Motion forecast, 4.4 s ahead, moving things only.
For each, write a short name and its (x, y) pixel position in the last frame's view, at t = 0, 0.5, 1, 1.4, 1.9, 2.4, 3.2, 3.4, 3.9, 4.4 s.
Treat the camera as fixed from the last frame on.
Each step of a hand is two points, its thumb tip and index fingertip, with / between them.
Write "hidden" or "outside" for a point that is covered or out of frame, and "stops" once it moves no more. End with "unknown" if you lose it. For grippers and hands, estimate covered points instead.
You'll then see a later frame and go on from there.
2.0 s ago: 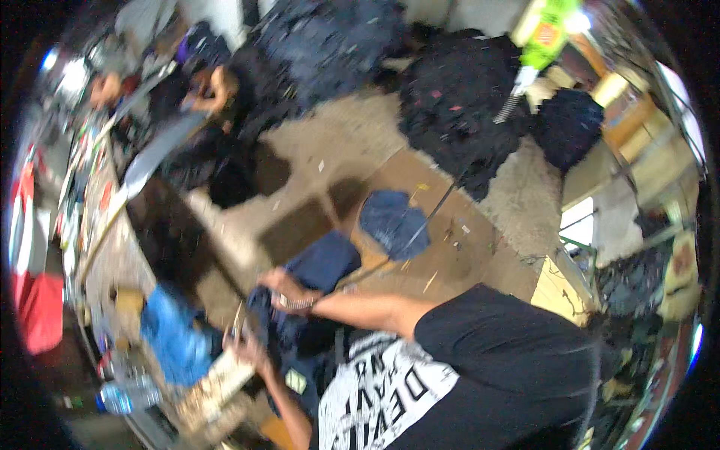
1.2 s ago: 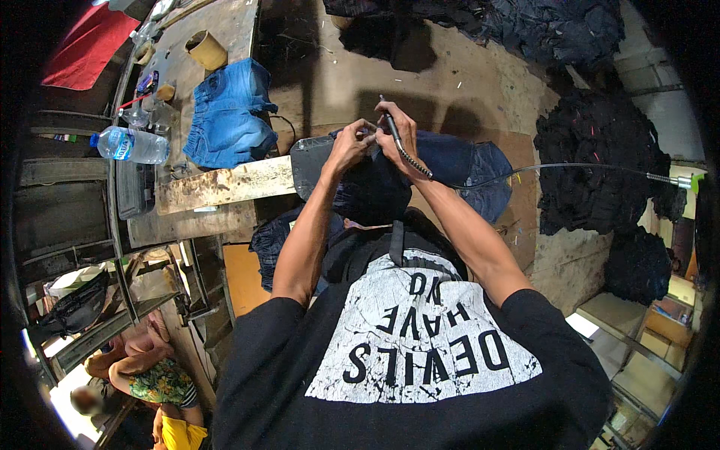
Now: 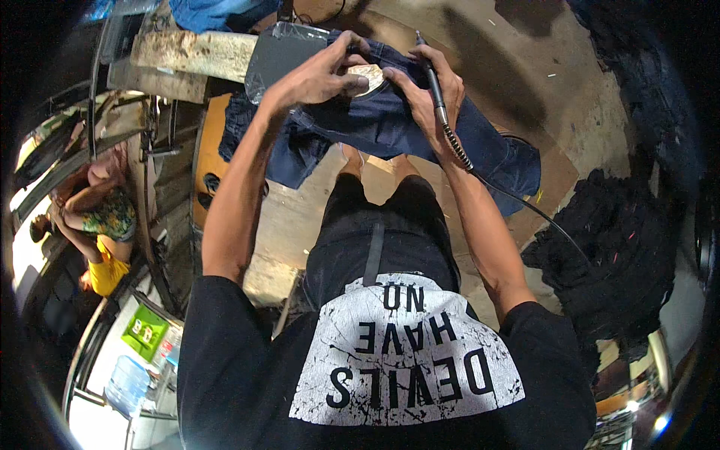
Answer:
black rotary grinder handpiece: (434, 88) (417, 116) (396, 129) (392, 128) (394, 127) (395, 126) (429, 102) (417, 114) stops
left hand: (367, 78)/(369, 57) (360, 106)/(373, 68) (361, 107)/(373, 70) (362, 104)/(374, 69) (361, 106)/(371, 72) (361, 106)/(369, 73) (385, 94)/(377, 59) stops
right hand: (393, 73)/(415, 55) (395, 109)/(397, 86) (387, 119)/(384, 102) (386, 120)/(384, 101) (388, 120)/(387, 100) (387, 120)/(386, 100) (423, 96)/(420, 77) (409, 103)/(406, 88) (405, 103)/(401, 89) (405, 104)/(399, 90)

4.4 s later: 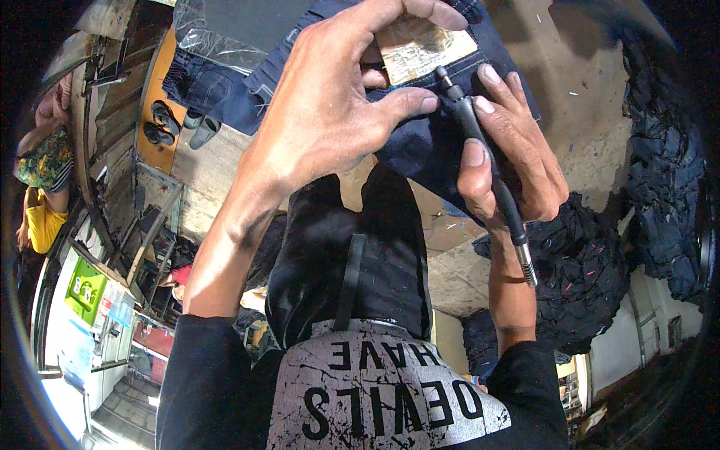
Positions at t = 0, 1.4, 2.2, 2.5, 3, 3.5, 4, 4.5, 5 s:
dark blue denim shorts: (425, 126) (444, 123) (444, 126) (444, 126) (427, 96) (411, 90) (446, 101) (310, 23) (370, 37)
black rotary grinder handpiece: (484, 155) (514, 141) (515, 141) (510, 143) (582, 205) (521, 204) (550, 224) (506, 117) (510, 178)
small taped wooden block: (425, 51) (431, 50) (430, 48) (430, 49) outside hidden hidden hidden hidden
left hand: (452, 105)/(461, 23) (438, 83)/(435, 19) (433, 81)/(430, 23) (432, 79)/(428, 22) outside unknown
right hand: (475, 132)/(477, 101) (502, 118)/(508, 86) (506, 116)/(511, 85) (507, 117)/(509, 86) (594, 186)/(587, 152) (495, 144)/(546, 143) (533, 173)/(574, 170) (448, 66)/(483, 36) (496, 143)/(506, 111)

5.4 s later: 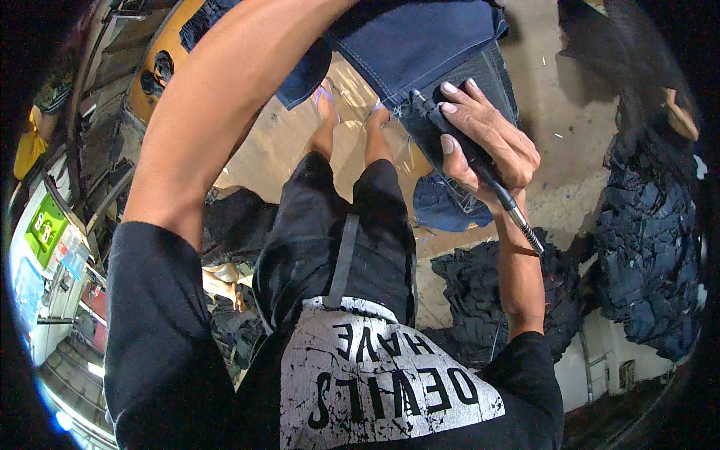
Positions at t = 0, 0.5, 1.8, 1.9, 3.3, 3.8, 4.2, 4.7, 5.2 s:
dark blue denim shorts: (405, 39) (411, 42) (406, 45) (407, 44) (406, 59) (407, 59) (402, 58) (396, 57) (394, 53)
black rotary grinder handpiece: (464, 148) (469, 147) (470, 160) (475, 156) (449, 172) (462, 168) (469, 166) (480, 163) (491, 160)
left hand: outside outside (498, 0)/outside (498, 1)/outside (370, 98)/(363, 73) (372, 96)/(365, 74) (369, 94)/(363, 78) stops
right hand: (448, 128)/(448, 107) (452, 123)/(453, 102) (454, 132)/(458, 112) (460, 131)/(463, 110) (436, 147)/(441, 129) (452, 144)/(457, 123) (460, 141)/(465, 120) (471, 137)/(478, 117) (482, 133)/(494, 117)

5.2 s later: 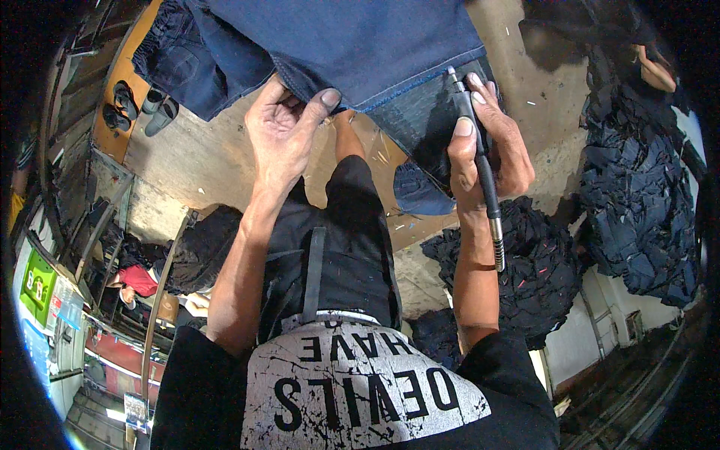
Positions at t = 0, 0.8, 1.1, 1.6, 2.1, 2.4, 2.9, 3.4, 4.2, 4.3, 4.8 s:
dark blue denim shorts: (354, 43) (352, 41) outside outside (341, 16) (376, 64) (435, 100) outside (364, 19) (356, 18) outside
black rotary grinder handpiece: (477, 146) (457, 160) (545, 182) (523, 145) (510, 165) (521, 202) (590, 178) (437, 134) outside outside (468, 76)
left hand: (330, 95)/(321, 71) (337, 94)/(325, 76) (260, 107)/(244, 77) unknown
right hand: (464, 117)/(475, 98) (443, 130)/(446, 108) (553, 149)/(549, 124) (502, 96)/(522, 88) (487, 129)/(506, 117) (502, 169)/(517, 163) (594, 116)/(612, 117) (377, 75)/(448, 49) outside unknown

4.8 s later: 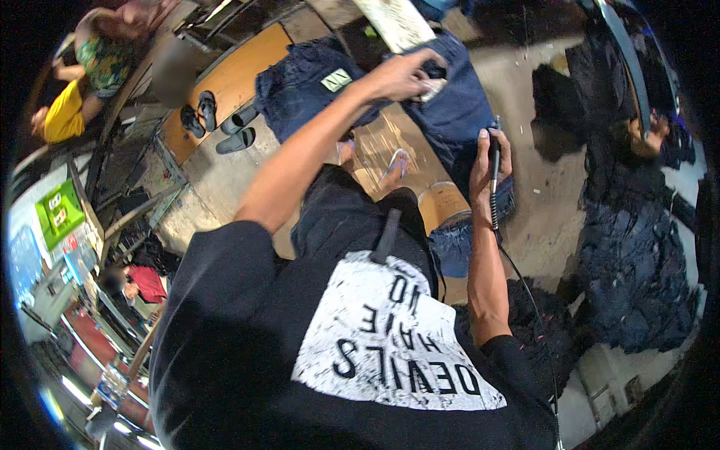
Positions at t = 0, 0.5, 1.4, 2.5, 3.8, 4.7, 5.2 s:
black rotary grinder handpiece: (494, 157) (454, 136) (446, 133) (446, 131) (461, 116) (482, 105) (472, 105)
small taped wooden block: (430, 85) (430, 88) (424, 88) (426, 86) (431, 78) (434, 73) (436, 71)
right hand: (489, 132)/(492, 129) (447, 125)/(449, 113) (440, 122)/(442, 109) (444, 123)/(445, 110) (455, 110)/(455, 97) (480, 100)/(479, 88) (467, 96)/(467, 88)

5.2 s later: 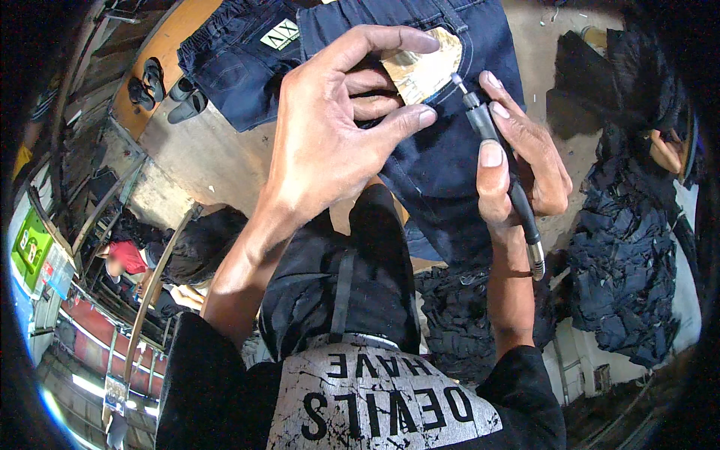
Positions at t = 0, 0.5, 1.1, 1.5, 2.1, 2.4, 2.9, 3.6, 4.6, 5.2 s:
dark blue denim shorts: (444, 133) (441, 137) (443, 131) (442, 133) (433, 111) (440, 104) (437, 110) (434, 140) (436, 166) (435, 167)
black rotary grinder handpiece: (499, 157) (497, 155) (497, 154) (495, 156) (506, 258) (500, 234) (483, 237) (492, 258) (464, 268) (474, 266)
right hand: (492, 134)/(497, 107) (487, 131)/(494, 100) (486, 127)/(492, 97) (484, 132)/(490, 105) (506, 218)/(523, 203) (484, 194)/(517, 192) (457, 196)/(488, 187) (485, 236)/(497, 220) (460, 248)/(465, 238) (470, 247)/(480, 238)

